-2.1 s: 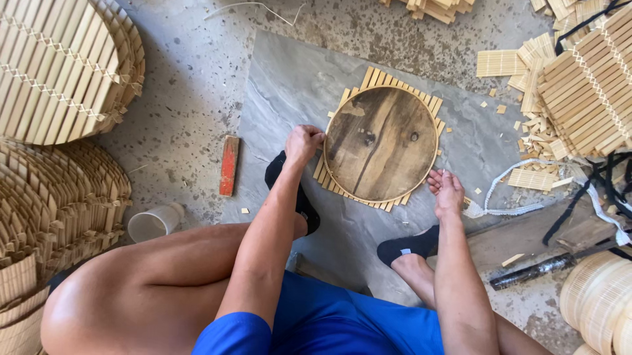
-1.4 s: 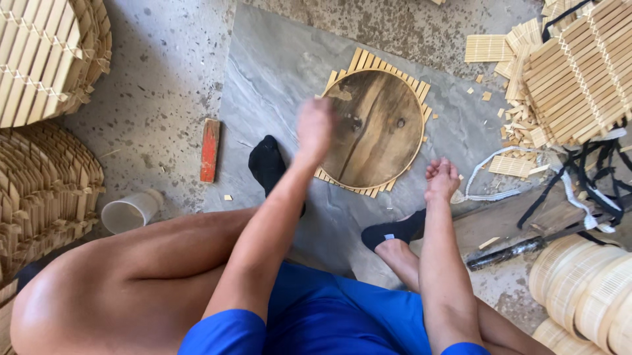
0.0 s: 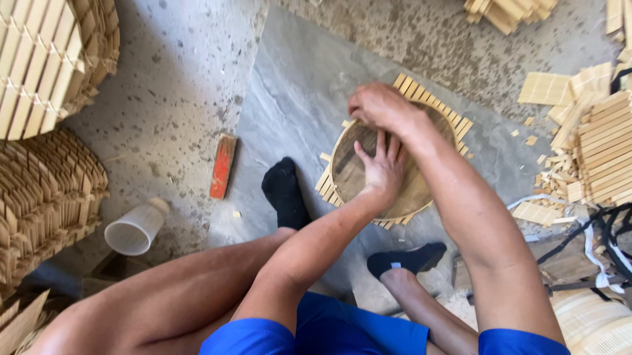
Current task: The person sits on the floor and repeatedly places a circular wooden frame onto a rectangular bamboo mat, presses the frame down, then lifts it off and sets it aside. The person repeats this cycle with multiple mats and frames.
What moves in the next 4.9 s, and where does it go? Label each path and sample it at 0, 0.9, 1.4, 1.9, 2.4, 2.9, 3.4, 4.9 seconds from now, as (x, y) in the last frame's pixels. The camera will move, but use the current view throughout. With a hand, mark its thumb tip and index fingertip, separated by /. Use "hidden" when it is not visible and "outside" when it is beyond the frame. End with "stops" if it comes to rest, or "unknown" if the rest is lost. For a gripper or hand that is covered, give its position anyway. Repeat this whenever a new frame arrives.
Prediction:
small thin marking pen: hidden hidden hidden (465, 197) (449, 221) hidden hidden hidden
left hand: (395, 170)/(404, 142) (403, 173)/(414, 141) (407, 199)/(424, 142) (407, 198)/(426, 140) (404, 185)/(420, 133) (400, 163)/(413, 131) (401, 163)/(414, 129) (400, 169)/(414, 129)
right hand: (355, 117)/(356, 114) (457, 123)/(458, 119) (479, 178)/(480, 176) (467, 200)/(467, 200) (450, 225)/(453, 225) (342, 194)/(342, 186) (329, 169)/(329, 162) (331, 201)/(332, 190)

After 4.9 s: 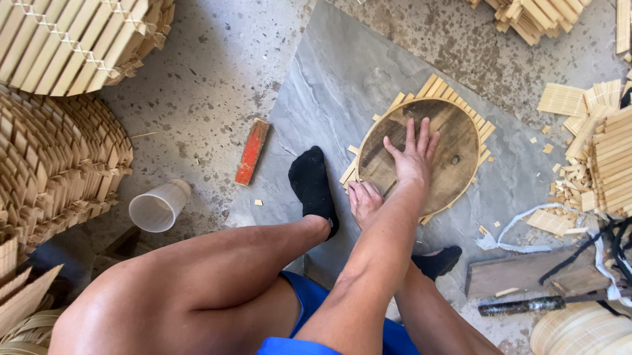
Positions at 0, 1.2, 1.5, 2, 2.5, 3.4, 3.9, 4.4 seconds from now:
round wooden frame: (418, 159) (418, 159) (418, 159) (364, 96) (297, 53) stops
bamboo slat mat: (417, 151) (417, 151) (417, 151) (417, 151) (417, 151) (561, 9) outside outside
small thin marking pen: hidden (506, 195) (482, 194) hidden hidden hidden hidden (495, 200)
left hand: (417, 168)/(436, 130) (424, 180)/(456, 120) (406, 129)/(408, 91) (313, 35)/(321, 25) (375, 81)/(375, 81) (477, 26)/(481, 28) (539, 62)/(539, 66) outside
right hand: (346, 193)/(348, 182) (503, 202)/(515, 193) (484, 197)/(485, 195) (434, 165)/(427, 164) (455, 168)/(458, 165) (490, 189)/(484, 184) (488, 187)/(482, 182) (496, 203)/(498, 204)

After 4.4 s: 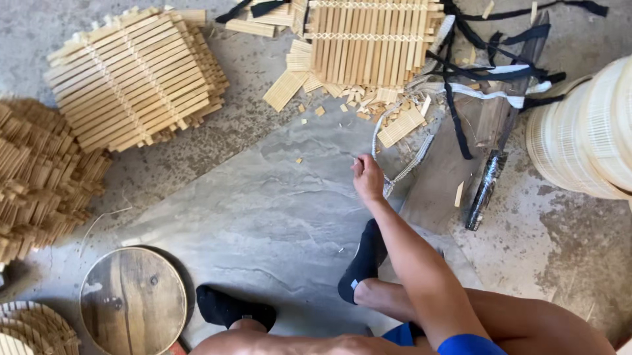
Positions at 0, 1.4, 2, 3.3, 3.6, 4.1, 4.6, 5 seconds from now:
round wooden frame: (133, 302) (133, 302) (133, 302) (92, 311) (91, 309) (116, 264) (253, 208) (246, 213)
bamboo slat mat: (371, 35) (355, 4) (206, 224) (231, 206) stops
left hand: outside (295, 54)/(298, 54) (182, 268)/(186, 269) (100, 344)/(104, 342) (103, 347)/(108, 343) (114, 315)/(119, 311) (227, 255)/(232, 255) (264, 263)/(268, 266)
right hand: (357, 159)/(359, 157) (351, 152)/(352, 148) (354, 141)/(354, 139) (296, 159)/(294, 156) (295, 161)/(295, 156) (293, 168)/(290, 167) (302, 158)/(302, 158) (259, 149)/(262, 146)

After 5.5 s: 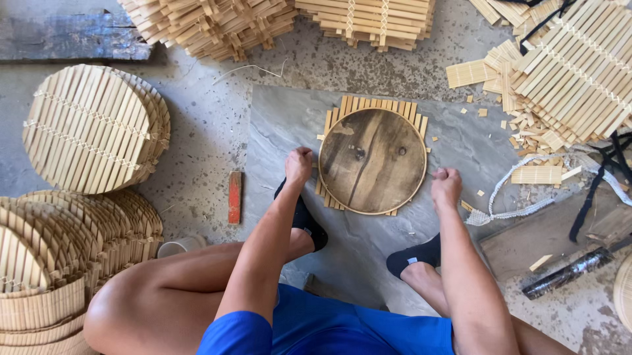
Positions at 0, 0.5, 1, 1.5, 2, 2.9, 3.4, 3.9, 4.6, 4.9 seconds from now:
left hand: (311, 151)/(310, 150) (315, 155)/(314, 152) (314, 155)/(314, 154) (319, 159)/(319, 156) (320, 160)/(319, 157) (322, 157)/(321, 156) (324, 160)/(323, 159) (320, 164)/(321, 165) (317, 163)/(316, 164) (319, 161)/(318, 161)
right hand: (441, 170)/(439, 172) (431, 174)/(430, 175) (433, 171)/(431, 171) (438, 180)/(434, 179) (439, 179)/(435, 178) (446, 178)/(441, 178) (446, 181)/(441, 181) (441, 185)/(435, 185) stops

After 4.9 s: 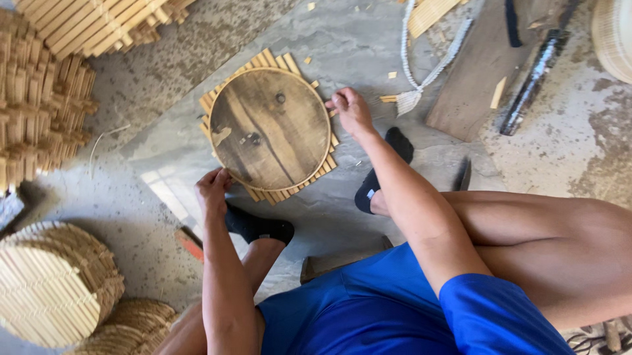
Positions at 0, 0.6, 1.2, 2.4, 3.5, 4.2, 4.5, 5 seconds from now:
left hand: (224, 169)/(226, 168) (215, 170)/(217, 169) (211, 172)/(214, 170) (217, 165)/(210, 162) (285, 145)/(252, 112) (278, 137)/(263, 120) (274, 135)/(257, 110) (279, 141)/(257, 110)
right hand: (335, 96)/(333, 96) (328, 92)/(327, 91) (330, 89)/(328, 90) (330, 100)/(328, 100) (296, 74)/(299, 69) (191, 148)/(194, 149) (181, 137)/(184, 139) (203, 100)/(203, 98)

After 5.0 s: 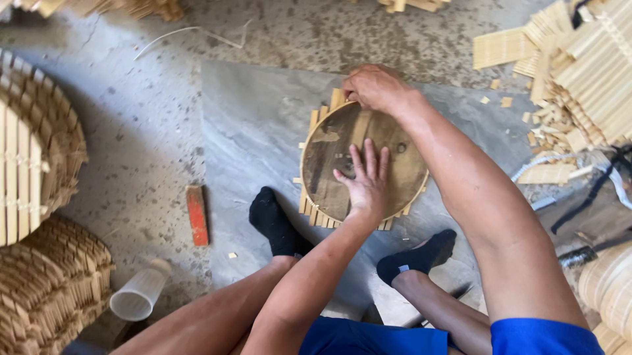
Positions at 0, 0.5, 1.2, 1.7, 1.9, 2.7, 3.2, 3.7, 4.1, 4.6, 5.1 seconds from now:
left hand: (376, 183)/(384, 148) (393, 206)/(396, 151) (392, 211)/(394, 154) (389, 211)/(390, 154) (385, 207)/(387, 149) (374, 183)/(378, 149) (376, 182)/(381, 145) (376, 183)/(378, 147) (376, 182)/(378, 147) (373, 189)/(375, 149) (368, 191)/(376, 153)
right hand: (350, 98)/(349, 95) (427, 118)/(429, 116) (438, 170)/(439, 169) (429, 205)/(431, 204) (434, 215)/(437, 213) (288, 205)/(283, 198) (293, 214)/(291, 208) (291, 213)/(288, 207) (297, 219)/(294, 213) (316, 239)/(310, 230) (328, 242)/(322, 231)

